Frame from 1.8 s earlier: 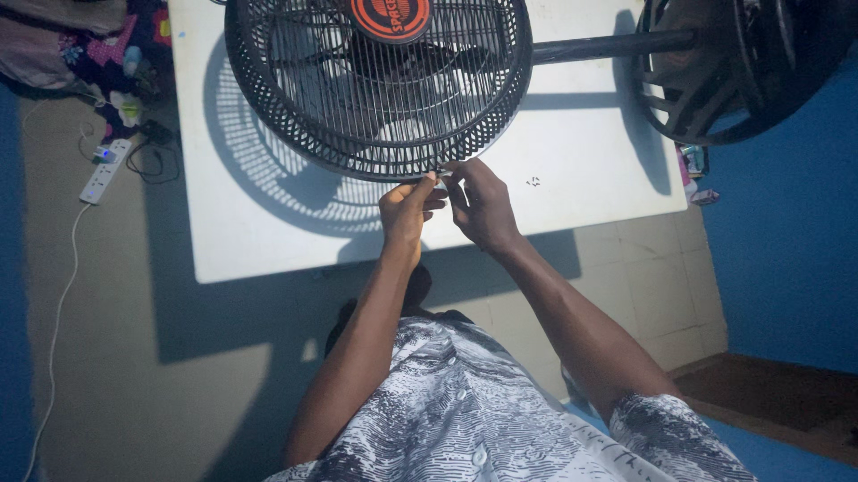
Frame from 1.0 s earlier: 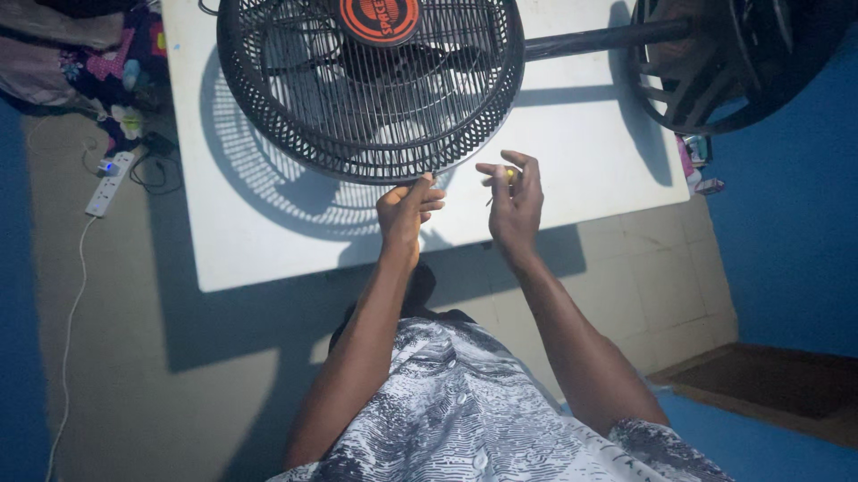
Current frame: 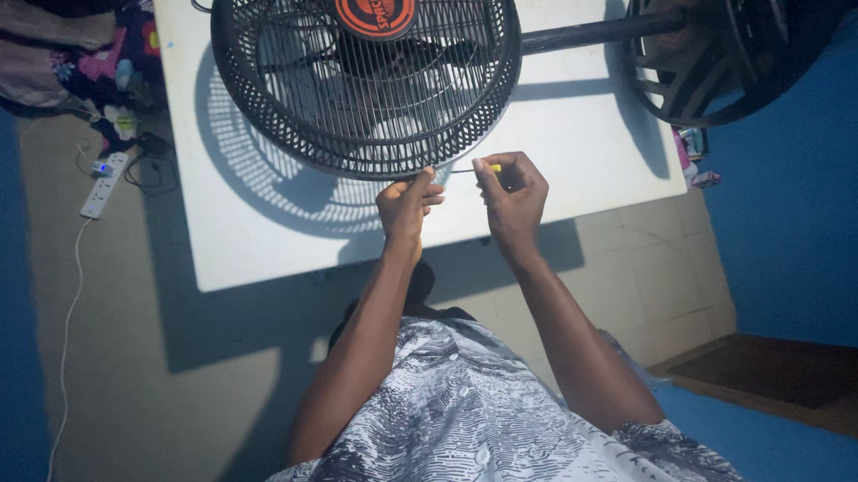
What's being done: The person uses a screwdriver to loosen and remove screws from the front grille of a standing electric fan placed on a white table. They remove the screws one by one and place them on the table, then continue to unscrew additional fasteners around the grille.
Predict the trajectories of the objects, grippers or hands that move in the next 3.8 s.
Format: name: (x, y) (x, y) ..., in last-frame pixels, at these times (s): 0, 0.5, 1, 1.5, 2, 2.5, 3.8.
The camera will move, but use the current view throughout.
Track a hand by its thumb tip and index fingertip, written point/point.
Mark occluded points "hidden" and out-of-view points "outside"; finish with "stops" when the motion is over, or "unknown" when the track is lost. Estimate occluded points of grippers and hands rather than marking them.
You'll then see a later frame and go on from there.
small yellow-handled screwdriver: (483, 169) (458, 171) (455, 171) (454, 171) (455, 170) (452, 168) (450, 162)
right hand: (478, 163)/(480, 167) (458, 175)/(458, 166) (452, 177)/(451, 166) (451, 176)/(452, 164) (451, 175)/(452, 166) (444, 175)/(447, 163) (451, 168)/(447, 160)

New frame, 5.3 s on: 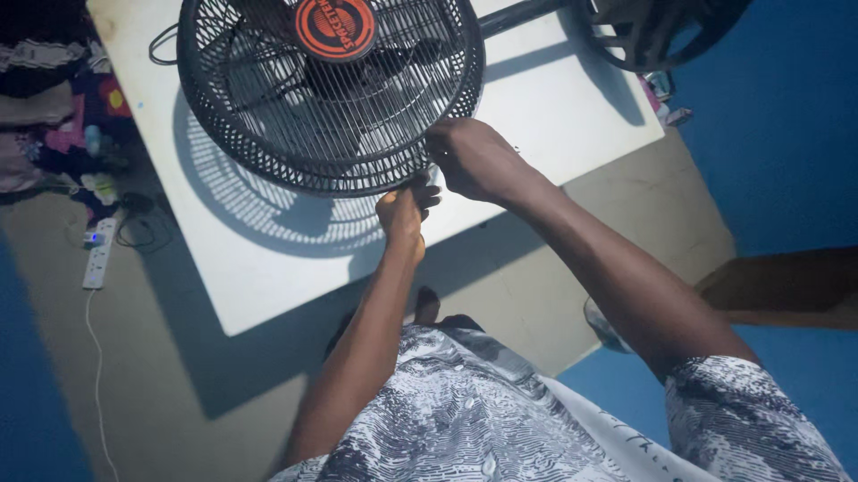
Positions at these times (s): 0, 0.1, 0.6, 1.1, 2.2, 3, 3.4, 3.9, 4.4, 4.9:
right hand: (441, 156)/(443, 156) (440, 156)/(442, 156) (437, 153)/(431, 148) (442, 154)/(437, 151) (448, 159)/(433, 151) (439, 156)/(438, 153) (444, 157)/(437, 149) (419, 160)/(416, 146) (431, 154)/(433, 154) (438, 161)/(429, 141)

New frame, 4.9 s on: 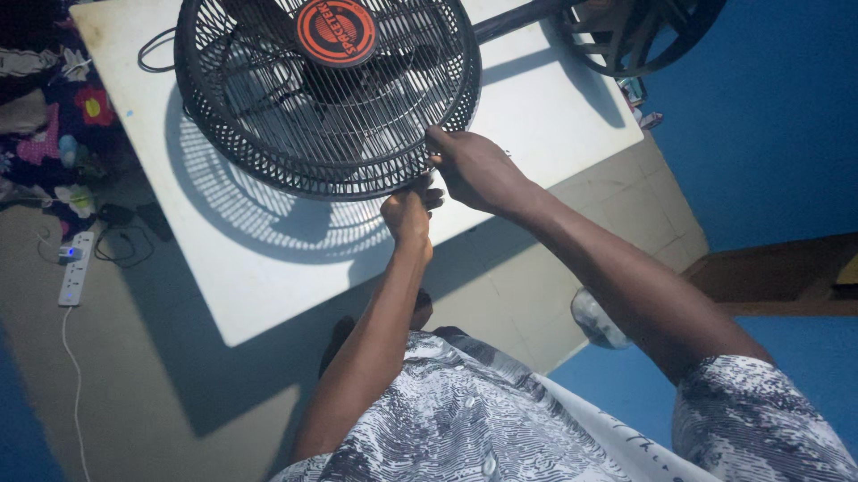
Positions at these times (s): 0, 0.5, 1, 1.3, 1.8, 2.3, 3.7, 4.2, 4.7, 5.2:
right hand: (445, 165)/(436, 145) (450, 159)/(445, 146) (445, 152)/(451, 148) (436, 154)/(454, 159) (454, 158)/(448, 144) (437, 165)/(452, 156) (443, 166)/(452, 159) (463, 162)/(458, 152) (446, 167)/(456, 158) (452, 163)/(448, 156)

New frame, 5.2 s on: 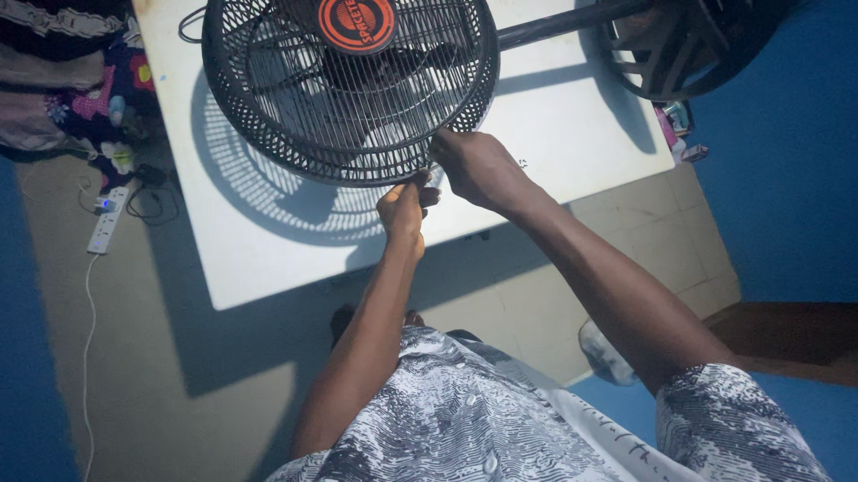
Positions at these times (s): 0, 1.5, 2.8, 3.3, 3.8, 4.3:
right hand: (444, 155)/(441, 148) (432, 151)/(455, 164) (443, 146)/(453, 137) (455, 155)/(448, 148) (433, 154)/(452, 152) (452, 161)/(449, 158)

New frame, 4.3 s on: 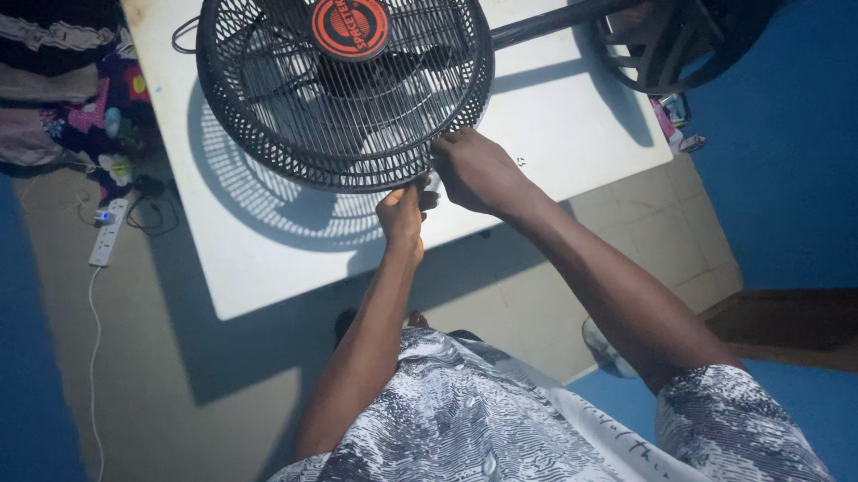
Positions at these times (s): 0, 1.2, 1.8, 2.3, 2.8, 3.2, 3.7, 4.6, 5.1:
right hand: (445, 163)/(441, 160) (443, 162)/(437, 156) (429, 163)/(443, 158) (429, 159)/(449, 167) (425, 162)/(448, 169) (427, 160)/(447, 177) (435, 173)/(442, 173) (433, 161)/(452, 173) (435, 164)/(451, 176)

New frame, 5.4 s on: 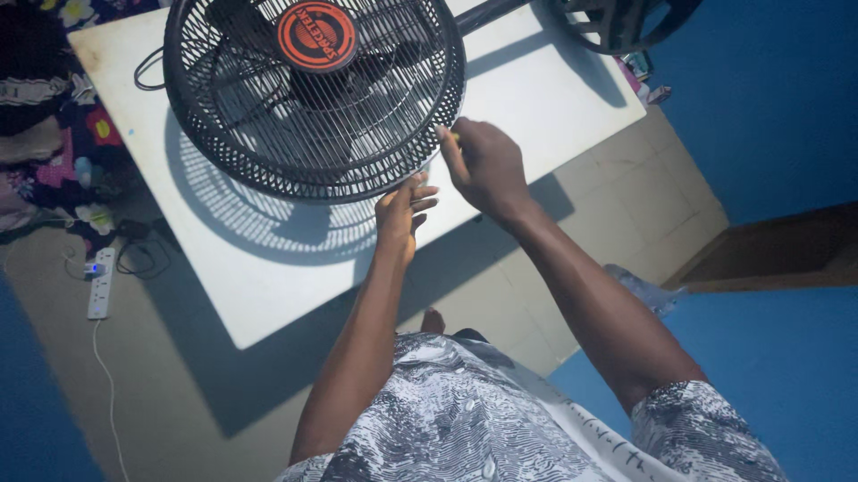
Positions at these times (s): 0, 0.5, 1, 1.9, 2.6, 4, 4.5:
small yellow-handled screwdriver: (450, 137) (488, 139) (512, 150) (526, 159) (572, 125) (517, 150) (529, 146)
left hand: (416, 178)/(426, 181) (423, 192)/(415, 187) (447, 189)/(429, 180) (465, 183)/(457, 175) (510, 153)/(505, 148) (513, 171)/(508, 166) (519, 166)/(515, 160)
right hand: (441, 134)/(458, 145) (489, 138)/(489, 142) (512, 154)/(512, 151) (526, 164)/(528, 164) (573, 130)/(571, 127) (517, 154)/(517, 149) (529, 149)/(531, 146)

